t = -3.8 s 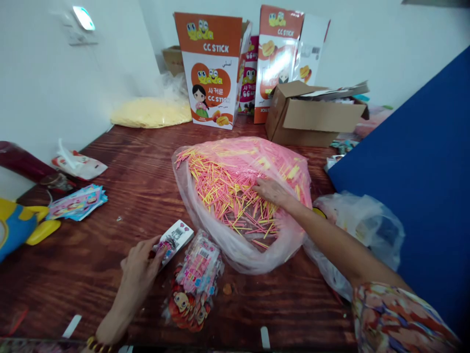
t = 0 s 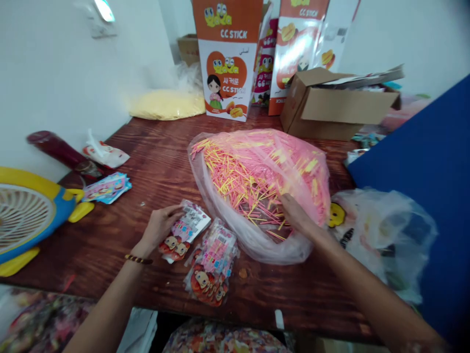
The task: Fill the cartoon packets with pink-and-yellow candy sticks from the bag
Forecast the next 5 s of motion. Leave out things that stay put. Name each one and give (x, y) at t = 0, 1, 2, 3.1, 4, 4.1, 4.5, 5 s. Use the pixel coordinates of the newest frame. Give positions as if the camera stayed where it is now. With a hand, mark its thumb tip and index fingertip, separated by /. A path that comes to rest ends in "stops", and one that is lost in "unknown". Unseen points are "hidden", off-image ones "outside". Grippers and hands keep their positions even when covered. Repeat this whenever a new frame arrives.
clear cartoon girl packet: (181, 230) (194, 231) (222, 225) (227, 213) (216, 224) (215, 223) (213, 225) (205, 230)
left hand: (184, 213)/(185, 210) (210, 209)/(207, 214) (232, 214)/(226, 226) (228, 201)/(232, 198) (224, 217)/(222, 218) (223, 217)/(221, 218) (220, 223)/(219, 220) (212, 223)/(212, 223)
right hand: (277, 205)/(278, 207) (228, 200)/(228, 204) (262, 180)/(257, 178) (244, 199)/(242, 200) (225, 207)/(228, 205) (222, 210)/(227, 211) (217, 211)/(221, 213) (213, 200)/(222, 212)

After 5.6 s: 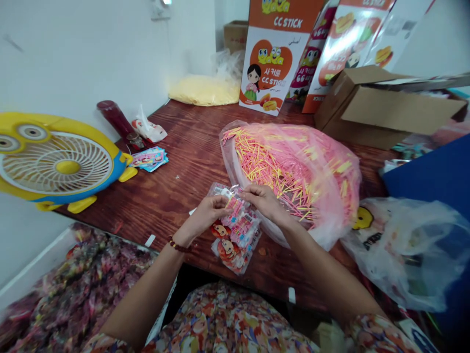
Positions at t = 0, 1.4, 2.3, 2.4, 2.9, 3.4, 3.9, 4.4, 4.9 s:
bunch of filled cartoon packets: (237, 243) (237, 234) (237, 233) (236, 234) (238, 232) stops
left hand: (237, 212)/(233, 210) (240, 246)/(233, 223) (245, 244)/(234, 217) (246, 245)/(236, 219) (245, 241)/(236, 223) (247, 241)/(237, 220) stops
right hand: (239, 196)/(244, 203) (249, 244)/(248, 232) (236, 245)/(240, 221) (237, 244)/(240, 221) (258, 234)/(250, 222) (251, 222)/(246, 225) (252, 215)/(251, 222) stops

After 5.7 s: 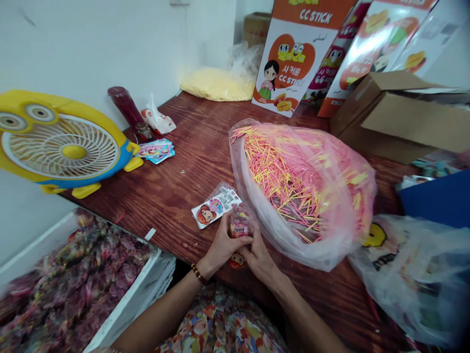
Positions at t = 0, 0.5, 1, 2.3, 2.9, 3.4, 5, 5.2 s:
bunch of filled cartoon packets: (239, 226) (240, 223) (222, 230) (26, 250) (46, 240) (52, 238) hidden hidden
left hand: (252, 239)/(238, 215) (251, 237)/(233, 208) (233, 243)/(219, 219) (20, 250)/outside (50, 227)/(42, 227) (49, 226)/(41, 223) unknown
right hand: (237, 242)/(245, 216) (236, 239)/(239, 216) (233, 235)/(229, 216) (156, 239)/(148, 232) (154, 239)/(148, 233) (153, 239)/(147, 234) (150, 246)/(144, 232) (194, 224)/(190, 214)

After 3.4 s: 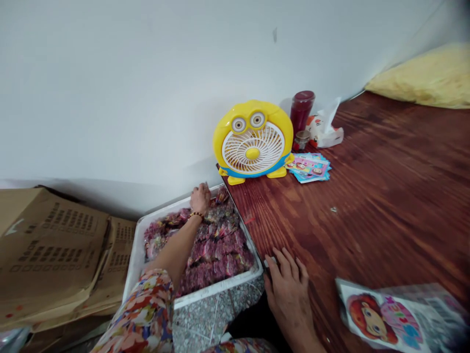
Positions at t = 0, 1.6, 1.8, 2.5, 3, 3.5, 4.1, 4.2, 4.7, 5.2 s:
clear cartoon girl packet: hidden hidden hidden (413, 334) outside outside hidden hidden hidden hidden
stack of empty cartoon packets: (398, 320) (398, 320) (410, 321) outside stops
right hand: (272, 271)/(266, 257) (270, 280)/(270, 260) (356, 328)/(351, 303) outside unknown

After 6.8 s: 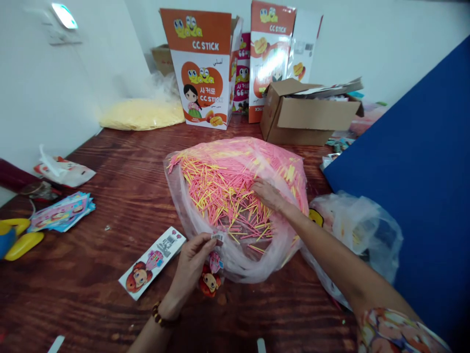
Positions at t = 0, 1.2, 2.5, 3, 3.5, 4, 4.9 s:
clear cartoon girl packet: (213, 267) (215, 249) (221, 237) (209, 235) (197, 247) (194, 253) (197, 257)
left hand: (215, 241)/(218, 244) (222, 228)/(225, 232) (225, 221)/(227, 220) (208, 220)/(213, 221) (209, 241)/(205, 240) (203, 251)/(202, 244) (204, 256)/(204, 255)
right hand: (253, 193)/(251, 196) (240, 217)/(241, 217) (235, 220)/(230, 209) (223, 216)/(228, 222) (211, 223)/(215, 225) (205, 230)/(210, 235) (219, 232)/(215, 236)

